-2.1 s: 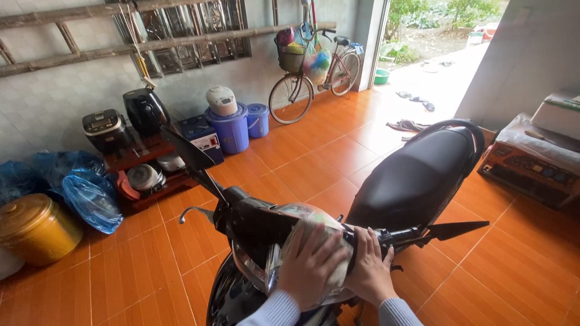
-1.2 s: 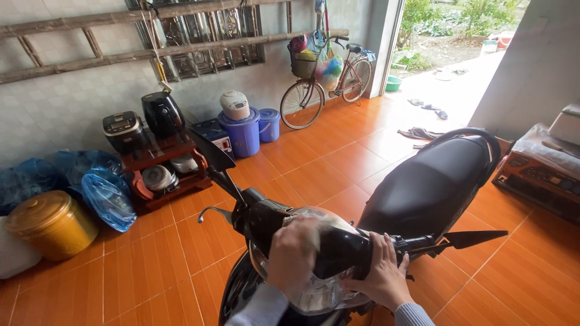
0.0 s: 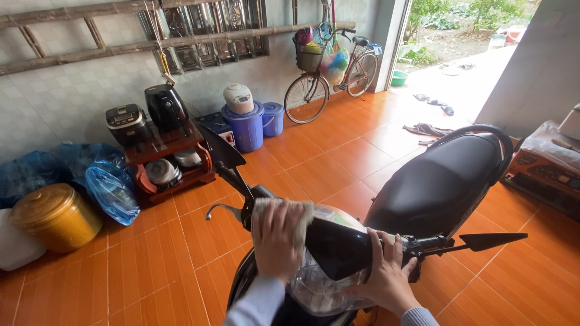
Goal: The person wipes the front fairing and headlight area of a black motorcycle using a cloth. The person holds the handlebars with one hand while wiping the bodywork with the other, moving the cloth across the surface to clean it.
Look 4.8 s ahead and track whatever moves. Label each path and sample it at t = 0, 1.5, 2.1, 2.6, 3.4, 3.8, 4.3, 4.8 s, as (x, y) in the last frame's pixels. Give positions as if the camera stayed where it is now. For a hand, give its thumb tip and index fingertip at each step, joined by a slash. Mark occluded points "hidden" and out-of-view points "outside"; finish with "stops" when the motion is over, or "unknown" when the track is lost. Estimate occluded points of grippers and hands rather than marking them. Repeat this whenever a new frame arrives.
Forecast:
grey-beige cleaning cloth: (283, 220) (286, 206) (286, 205) (275, 212) (274, 224) (332, 240) (329, 228) (338, 229)
left hand: (298, 230)/(299, 204) (309, 213)/(301, 204) (313, 208)/(305, 205) (293, 221)/(293, 198) (296, 231)/(290, 207) (354, 262)/(364, 239) (337, 231)/(340, 219) (350, 230)/(355, 226)

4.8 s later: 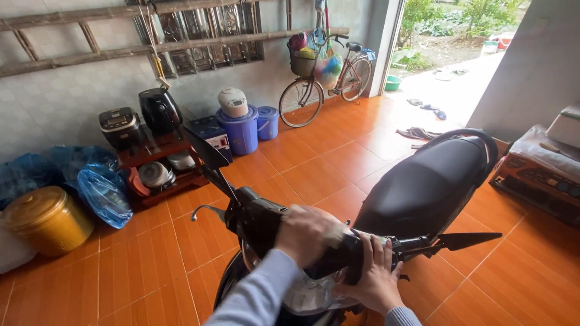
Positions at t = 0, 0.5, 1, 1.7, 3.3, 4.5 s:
grey-beige cleaning cloth: (319, 228) (333, 241) (334, 247) (315, 235) (259, 226) (259, 230)
left hand: (330, 229)/(335, 225) (346, 256)/(357, 236) (350, 267)/(361, 247) (333, 248)/(340, 230) (280, 241)/(279, 215) (282, 242)/(277, 214)
right hand: (333, 293)/(362, 234) (332, 293)/(369, 237) (334, 293)/(367, 237) (330, 291)/(365, 236) (335, 290)/(362, 235) (437, 54)/(424, 16)

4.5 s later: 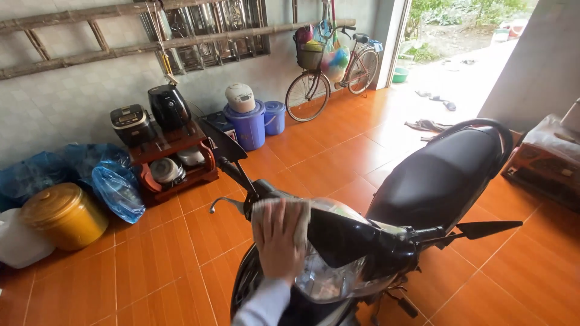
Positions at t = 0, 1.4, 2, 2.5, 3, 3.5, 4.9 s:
grey-beige cleaning cloth: (282, 220) (288, 197) (294, 246) (289, 241) (322, 226) (280, 202) (326, 219)
left hand: (304, 231)/(299, 204) (311, 193)/(305, 199) (312, 263)/(309, 235) (321, 257)/(300, 227) (330, 233)/(346, 212) (293, 210)/(292, 190) (347, 225)/(351, 202)
right hand: (478, 31)/outside (355, 279)/(377, 223) stops

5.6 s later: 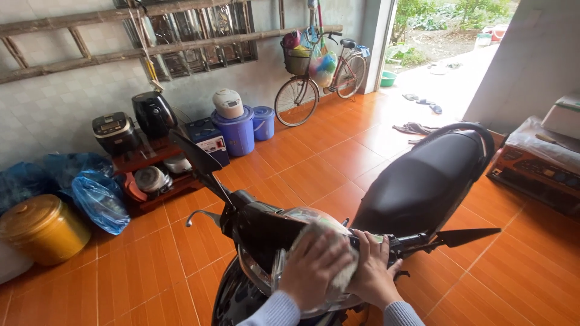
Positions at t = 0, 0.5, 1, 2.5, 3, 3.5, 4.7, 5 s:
grey-beige cleaning cloth: (324, 252) (263, 225) (254, 223) (377, 252) (372, 259) (363, 279) (365, 230) (383, 267)
left hand: (346, 282)/(354, 254) (282, 230)/(281, 212) (275, 234)/(272, 206) (271, 233)/(267, 211) stops
right hand: (335, 286)/(355, 231) (335, 292)/(356, 235) (334, 290)/(355, 235) (377, 268)/(364, 235) (366, 274)/(353, 244) (335, 294)/(355, 269) (359, 227)/(347, 229) (370, 264)/(366, 252)

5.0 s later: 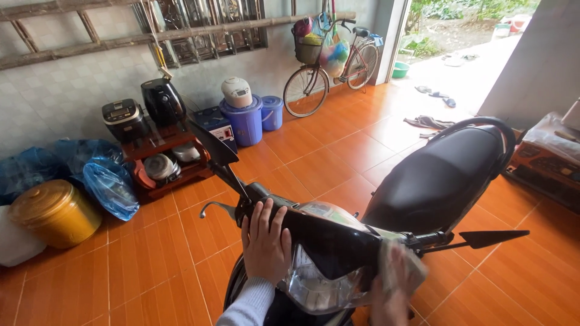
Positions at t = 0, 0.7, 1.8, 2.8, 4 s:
grey-beige cleaning cloth: (400, 265) (409, 252) (379, 275) (396, 249) (375, 244)
right hand: (387, 262)/(383, 250) (389, 258)/(395, 236) (362, 270)/(386, 257) (379, 254)/(384, 228) (361, 246)/(357, 225)

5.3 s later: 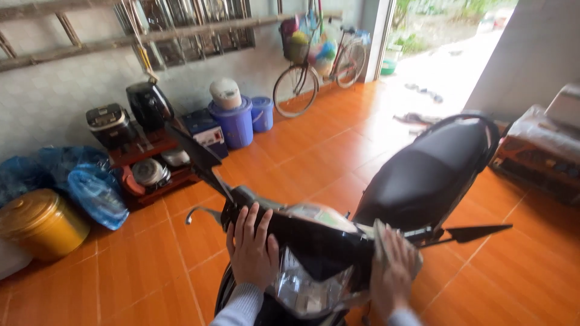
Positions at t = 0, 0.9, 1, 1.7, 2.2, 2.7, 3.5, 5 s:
grey-beige cleaning cloth: (395, 246) (371, 255) (367, 274) (364, 242) (330, 243) (347, 234) (350, 234) (374, 241)
right hand: (380, 257)/(381, 233) (345, 270)/(355, 241) (350, 282)/(355, 257) (343, 246)/(343, 222) (311, 266)/(301, 234) (322, 240)/(323, 216) (336, 247)/(334, 217) (367, 248)/(356, 227)

